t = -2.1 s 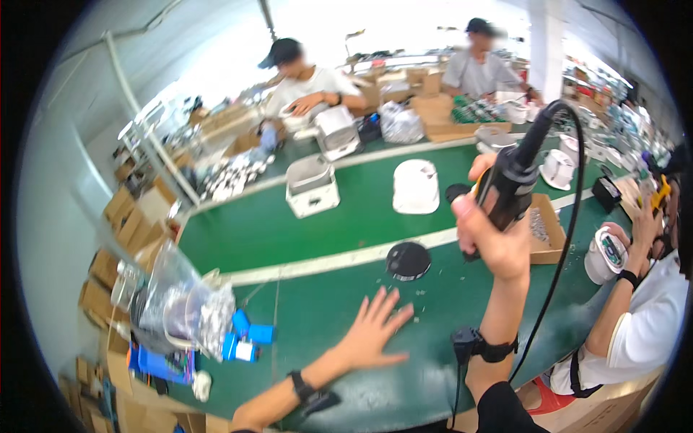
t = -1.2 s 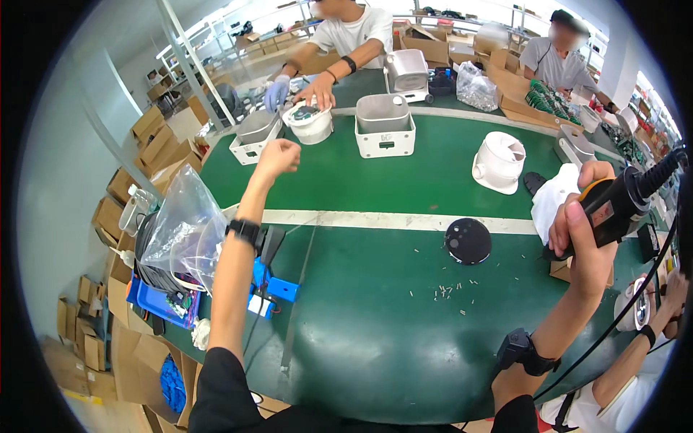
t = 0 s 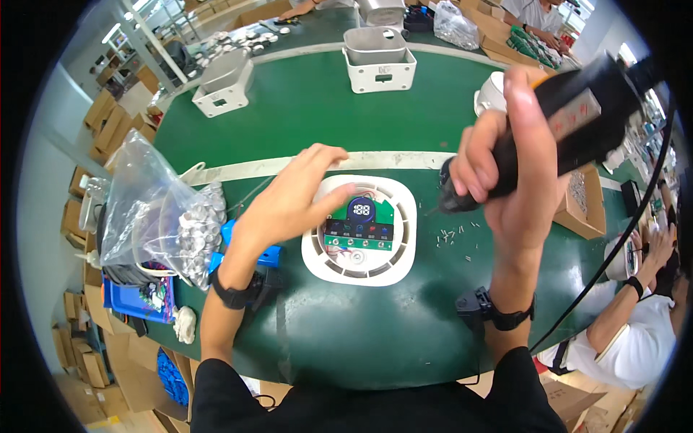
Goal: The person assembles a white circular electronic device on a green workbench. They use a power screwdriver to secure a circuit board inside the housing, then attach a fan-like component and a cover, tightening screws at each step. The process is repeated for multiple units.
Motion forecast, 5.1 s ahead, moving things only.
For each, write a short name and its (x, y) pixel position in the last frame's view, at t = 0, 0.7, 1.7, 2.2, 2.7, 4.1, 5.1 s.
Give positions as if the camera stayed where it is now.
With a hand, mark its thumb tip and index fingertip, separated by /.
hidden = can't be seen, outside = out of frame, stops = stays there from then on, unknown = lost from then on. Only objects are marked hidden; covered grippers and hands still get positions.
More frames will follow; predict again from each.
black corded power screwdriver: (547, 130) (431, 134) (435, 128) (540, 156) (551, 193) (315, 231) (519, 233)
white round fan housing: (360, 229) (361, 214) (367, 229) (371, 235) (371, 235) (378, 235) (371, 234)
green circuit board with display: (360, 222) (377, 227) (374, 229) (371, 226) (371, 226) (376, 229) (371, 225)
left hand: (351, 190)/(346, 159) (370, 279)/(382, 178) (371, 275)/(381, 185) (380, 193)/(374, 186) (344, 244)/(373, 166) (347, 274)/(373, 200) (328, 238)/(329, 223)
right hand: (516, 82)/(487, 84) (464, 65)/(435, 80) (502, 45)/(457, 56) (554, 81)/(532, 91) (600, 88)/(564, 97) (432, 110)/(363, 67) (602, 156)/(563, 141)

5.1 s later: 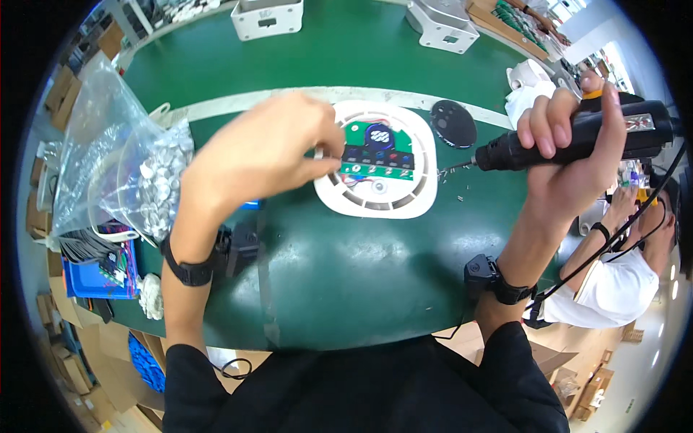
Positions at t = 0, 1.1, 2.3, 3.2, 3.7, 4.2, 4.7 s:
black corded power screwdriver: (568, 139) (510, 172) (510, 172) (510, 172) (510, 172) (487, 169) (573, 138)
white round fan housing: (377, 160) (371, 164) (376, 172) (401, 202) (401, 202) (387, 191) (325, 136)
green circuit board with display: (377, 150) (366, 149) (394, 142) (401, 168) (383, 178) (396, 162) hidden
blue battery pack: hidden hidden (351, 175) (367, 192) (275, 141) (210, 144) (210, 144)
left hand: (326, 165)/(329, 148) (352, 175)/(381, 124) (354, 95)/(360, 113) (388, 121)/(362, 163) (268, 58)/(234, 105) (385, 246)/(408, 186) (281, 125)/(296, 120)
right hand: (617, 97)/(586, 80) (484, 135)/(494, 131) (389, 111)/(386, 126) (391, 153)/(372, 146) (373, 149)/(374, 144) (474, 166)/(488, 187) (544, 113)/(537, 74)

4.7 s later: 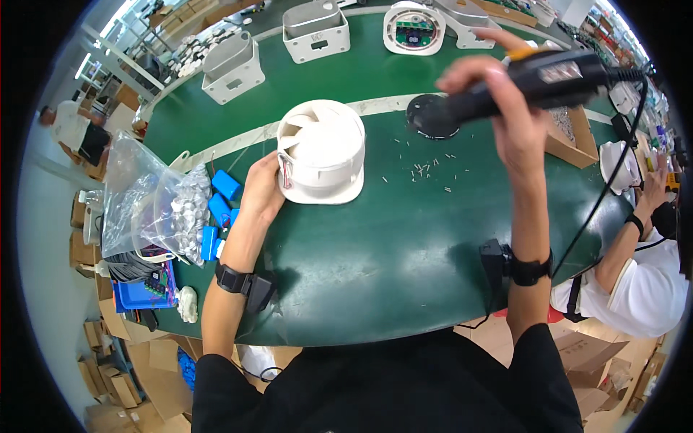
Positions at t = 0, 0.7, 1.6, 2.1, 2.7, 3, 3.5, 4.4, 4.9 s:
black corded power screwdriver: (520, 87) (392, 84) (381, 89) (403, 73) (404, 79) (397, 87) (401, 76) (403, 76) (395, 84)
white round fan housing: (321, 154) (352, 144) (349, 143) (344, 145) (353, 150) (353, 151) (351, 150) stops
white plastic fan guard ring: (321, 139) (351, 137) (349, 137) (343, 143) (343, 148) (345, 148) (345, 148) (331, 145) (336, 145)
left hand: (281, 152)/(295, 145) (353, 177)/(353, 100) (354, 171)/(351, 101) (336, 186)/(357, 110) (339, 183)/(360, 110) (337, 185)/(355, 110) (343, 183)/(355, 118) (333, 185)/(347, 109) (338, 181)/(346, 114)
right hand: (484, 72)/(471, 36) (378, 18)/(389, 53) (358, 41)/(372, 63) (376, 36)/(389, 55) (383, 18)/(391, 41) (371, 31)/(374, 42) (353, 57)/(366, 46) (389, 23)/(394, 46) (368, 33)/(373, 46)

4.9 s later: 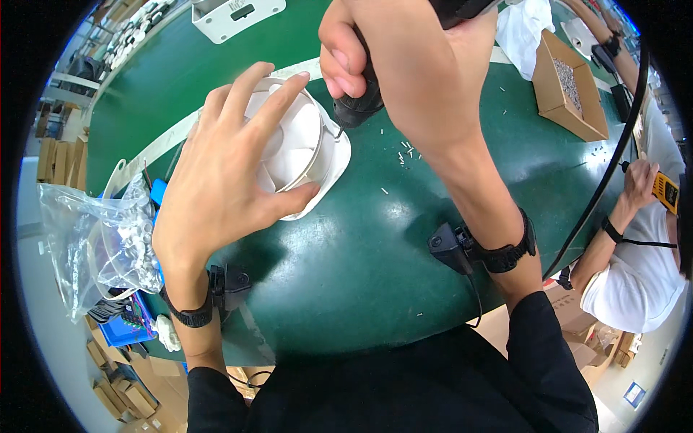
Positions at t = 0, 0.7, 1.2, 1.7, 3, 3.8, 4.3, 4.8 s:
black corded power screwdriver: (390, 54) (315, 9) (361, 29) (357, 44) (332, 58) (358, 21) (359, 24) outside
white round fan housing: (295, 147) (293, 153) (269, 144) (279, 158) (268, 164) (263, 161) (262, 163) (255, 159)
white plastic fan guard ring: (280, 136) (286, 139) (255, 133) (258, 148) (265, 147) (261, 147) (260, 146) (247, 142)
left hand: (290, 185)/(290, 88) (299, 184)/(299, 105) (264, 188)/(277, 76) (278, 193)/(292, 88) (282, 193)/(288, 101) (280, 195)/(284, 94) (273, 189)/(280, 85) (258, 183)/(271, 78)

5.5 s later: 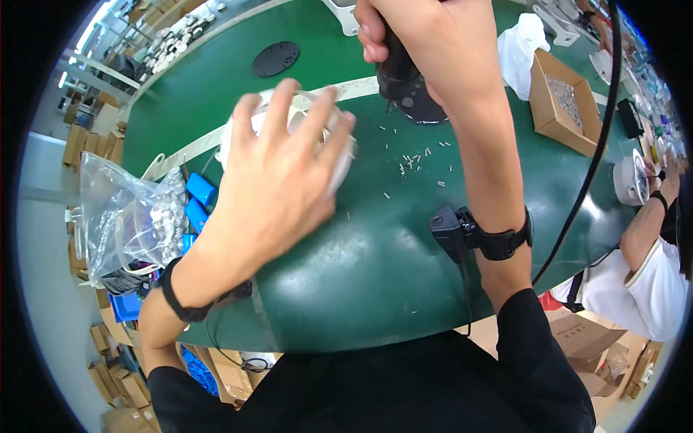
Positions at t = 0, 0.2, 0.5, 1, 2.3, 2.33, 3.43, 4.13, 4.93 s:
black corded power screwdriver: (398, 49) (408, 64) (460, 71) (429, 69) outside outside (469, 40) (480, 38) (482, 37)
white round fan housing: (287, 146) (283, 166) (217, 6) stops
white plastic fan guard ring: (303, 146) (281, 169) (261, 184) (256, 259) hidden hidden hidden hidden hidden
left hand: (306, 200)/(340, 133) (303, 213)/(332, 150) (286, 209)/(267, 143) (276, 267)/(251, 211) (323, 180)/(334, 112) (339, 188)/(351, 111) (298, 176)/(303, 142) (300, 140)/(295, 130) (308, 140)/(304, 131)

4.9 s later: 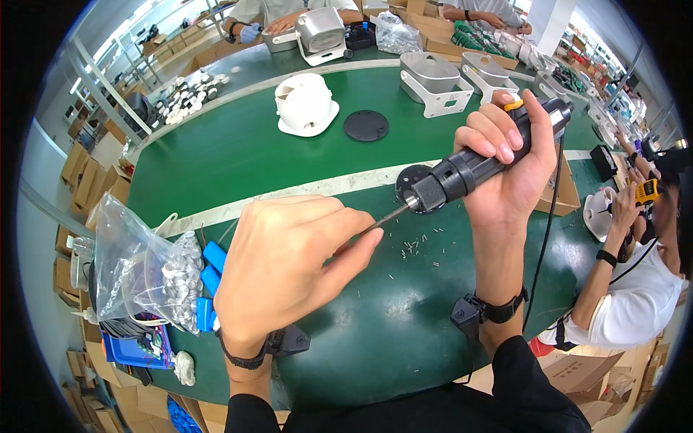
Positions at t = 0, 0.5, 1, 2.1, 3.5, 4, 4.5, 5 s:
black corded power screwdriver: (489, 157) (489, 158) (496, 152) (541, 136) (340, 155) (346, 155) (427, 130) (449, 131)
white round fan housing: hidden (276, 23) (276, 23) (273, 105) (318, 240) (323, 239) stops
left hand: (361, 238)/(360, 231) (360, 237)/(359, 230) (361, 226)/(352, 224) (273, 103)/(265, 96) (323, 257)/(315, 181) (325, 255)/(316, 183) (328, 228)/(331, 211) (353, 214)/(349, 205)
right hand: (531, 97)/(513, 101) (533, 98)/(513, 105) (535, 101)/(516, 94) (525, 99)/(520, 94) (305, 69)/(299, 94) (324, 72)/(309, 82) (429, 62)/(393, 55) (472, 58)/(419, 45)

